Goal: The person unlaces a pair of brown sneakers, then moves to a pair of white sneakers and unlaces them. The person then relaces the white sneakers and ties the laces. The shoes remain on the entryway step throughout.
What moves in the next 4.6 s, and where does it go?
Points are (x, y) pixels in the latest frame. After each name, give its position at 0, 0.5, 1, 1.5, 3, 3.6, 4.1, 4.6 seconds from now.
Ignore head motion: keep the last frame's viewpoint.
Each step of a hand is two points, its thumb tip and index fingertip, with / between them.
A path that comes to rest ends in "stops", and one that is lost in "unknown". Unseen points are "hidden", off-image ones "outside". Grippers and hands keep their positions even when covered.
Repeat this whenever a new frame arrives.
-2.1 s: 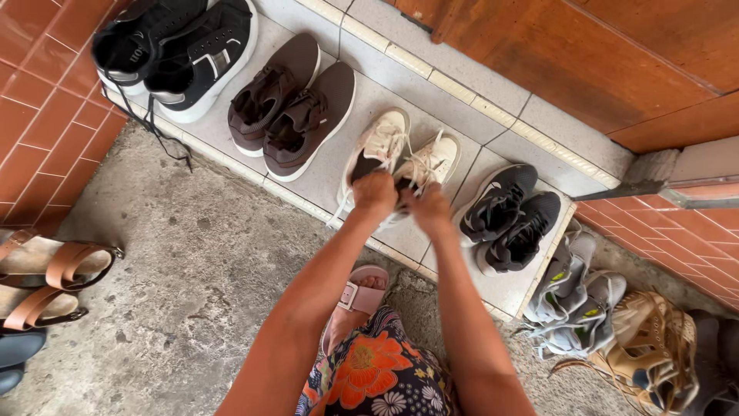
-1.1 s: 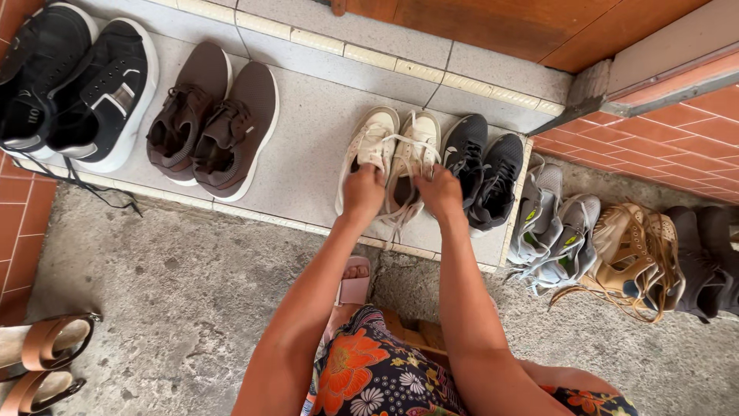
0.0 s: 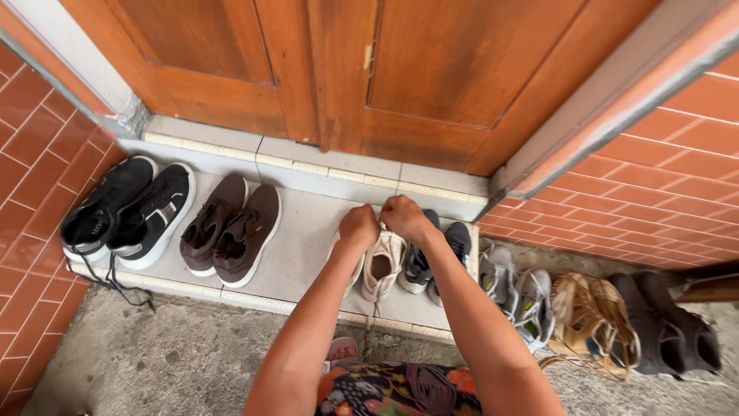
white sneaker: (382, 263) (382, 263) (382, 263) (385, 258) (378, 254) (376, 278) stops
white shoelace: (386, 237) (400, 221) (391, 240) (381, 237) (365, 235) (402, 187) (450, 233) (393, 228)
left hand: (372, 221)/(370, 220) (398, 216)/(402, 207) (371, 207)/(370, 212) (324, 198)/(331, 201) (365, 278)/(361, 275) (388, 192)/(390, 183) (434, 210)/(425, 210) (310, 187)/(319, 189)
right hand: (386, 216)/(384, 216) (410, 212)/(403, 208) (414, 237)/(413, 236) (396, 262)/(400, 259) (386, 250)/(393, 250) (411, 188)/(408, 192) (450, 216)/(445, 214) (448, 236)/(444, 228)

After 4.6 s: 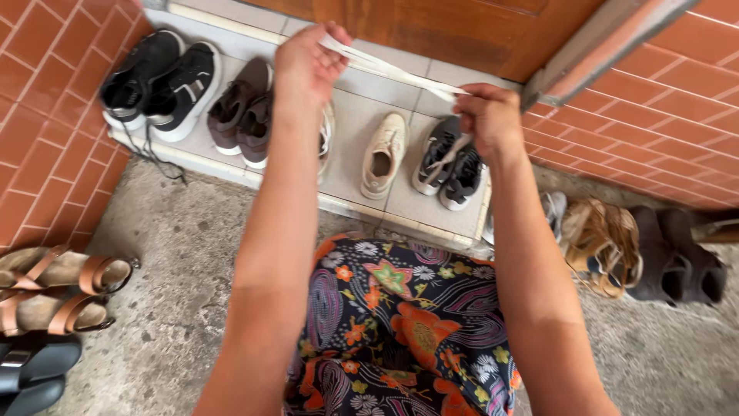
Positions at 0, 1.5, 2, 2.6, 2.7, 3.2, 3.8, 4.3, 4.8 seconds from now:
white shoelace: (404, 76) (526, 123) (500, 120) (495, 116) (494, 117) (496, 114) (475, 63) (503, 52) (428, 89)
white shoelace: hidden (302, 105) (332, 64) (298, 78) (302, 99) (301, 116) (302, 132) stops
left hand: (319, 24)/(329, 30) (261, 3)/(263, 12) (270, 40)/(273, 47) (290, 6)/(290, 7) (300, 31)/(299, 32) (319, 123)/(320, 127) (449, 90)/(449, 90) (439, 17)/(431, 32) (427, 11)/(428, 12)
right hand: (461, 100)/(459, 92) (598, 88)/(587, 88) (605, 89)/(592, 84) (599, 78)/(583, 74) (598, 78)/(583, 74) (588, 71)/(572, 69) (516, 35)/(500, 45) (612, 42)/(595, 47) (498, 94)/(500, 80)

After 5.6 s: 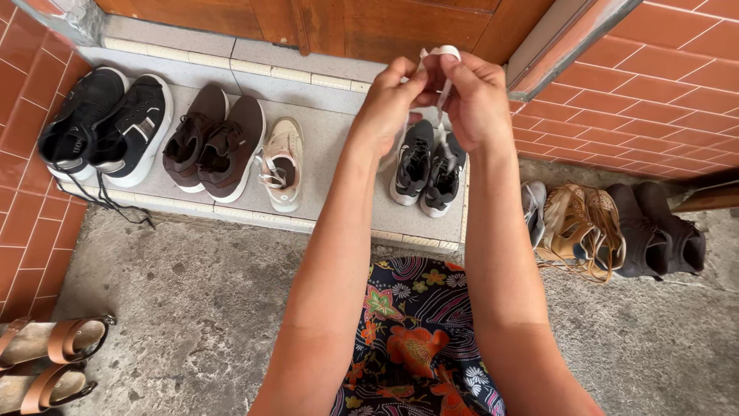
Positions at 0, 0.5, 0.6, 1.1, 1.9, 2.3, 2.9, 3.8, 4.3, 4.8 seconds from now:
white shoelace: (443, 75) (452, 67) (445, 65) (457, 69) (442, 80) (428, 88) (450, 88) (397, 91) (397, 81) (431, 95)
left hand: (422, 73)/(425, 79) (423, 72)/(427, 81) (422, 71)/(420, 87) (405, 95)/(397, 111) (393, 85)/(392, 107) (388, 92)/(390, 103) (392, 88)/(388, 105) (388, 67)/(395, 82) (401, 63)/(407, 77) (419, 90)/(417, 101)
right hand: (452, 55)/(432, 57) (486, 29)/(463, 17) (481, 39)/(464, 25) (556, 34)/(549, 36) (530, 47)/(510, 55) (499, 71)/(501, 51) (546, 76)/(544, 61) (403, 192)/(409, 198) (417, 188)/(428, 191) (444, 94)/(450, 96)

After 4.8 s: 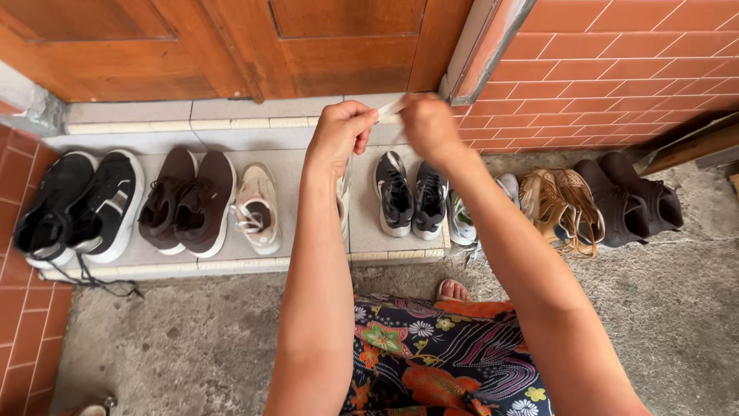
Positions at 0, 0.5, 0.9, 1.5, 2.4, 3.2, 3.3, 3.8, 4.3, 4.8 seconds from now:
white shoelace: (388, 113) (397, 105) (383, 122) (381, 125) (381, 129) (310, 103) (343, 89) (345, 138) (336, 136) (347, 119)
left hand: (374, 111)/(375, 122) (386, 117)/(392, 118) (376, 96)/(381, 90) (371, 105)/(382, 102) (342, 111)/(341, 109) (252, 65)/(263, 63) (341, 70)/(337, 75) (346, 139)/(347, 136) (336, 135)/(337, 135) (268, 123)/(264, 117)
right hand: (400, 109)/(406, 110) (453, 112)/(448, 81) (395, 143)/(390, 138) (384, 112)/(383, 119) (425, 140)/(425, 137) (449, 132)/(448, 136) (397, 151)/(399, 153) (348, 127)/(350, 130) (340, 138)/(339, 139) (415, 61)/(421, 67)

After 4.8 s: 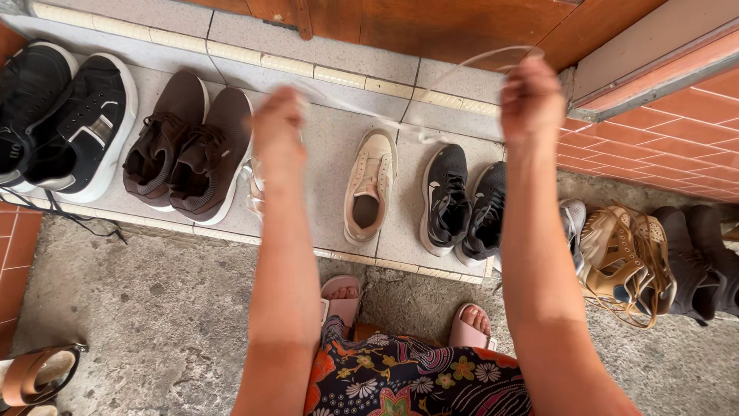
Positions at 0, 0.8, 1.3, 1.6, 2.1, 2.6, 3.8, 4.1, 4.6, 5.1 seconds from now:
white shoelace: (404, 118) (370, 123) (369, 125) (369, 130) (368, 129) (367, 130) (366, 128) (365, 128) (368, 129) (356, 133)
left hand: (296, 96)/(291, 86) (347, 141)/(349, 142) (350, 148)/(351, 147) (375, 152)/(375, 151) (367, 154)/(374, 159) (368, 154)/(374, 157) (379, 165)/(374, 166) (387, 169)/(377, 166) (367, 174)/(362, 173) (346, 139)/(351, 138)
right hand: (524, 61)/(529, 72) (397, 154)/(396, 155) (393, 160)/(390, 158) (386, 154)/(388, 150) (387, 156)/(388, 150) (383, 158)/(385, 156) (388, 162)/(390, 153) (388, 160)/(390, 153) (386, 162)/(393, 154) (364, 155)/(362, 154)

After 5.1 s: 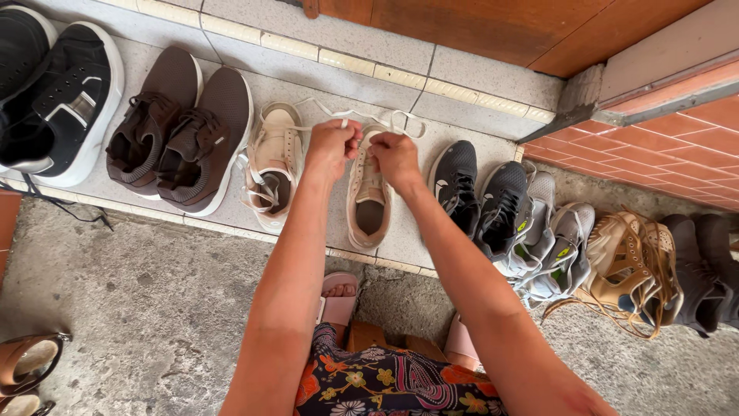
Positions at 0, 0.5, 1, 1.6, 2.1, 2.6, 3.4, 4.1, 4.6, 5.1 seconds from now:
white sneaker: (369, 191) (369, 191) (369, 191) (373, 196) (374, 192) (391, 174) (400, 175) stops
left hand: (353, 127)/(359, 127) (363, 137)/(364, 140) (357, 149)/(348, 152) (345, 153)/(354, 155) (365, 147)/(364, 147) (385, 136)/(378, 136) (392, 134)/(386, 133) (389, 136)/(385, 137) (387, 138)/(384, 140) (393, 139)/(386, 140)
right hand: (372, 145)/(369, 144) (369, 138)/(368, 145) (376, 151)/(373, 146) (352, 157)/(367, 157) (385, 148)/(383, 151) (391, 150)/(396, 145) (393, 149)/(397, 144) (391, 143)/(389, 149) (393, 146)/(394, 146) (396, 150)/(398, 149)

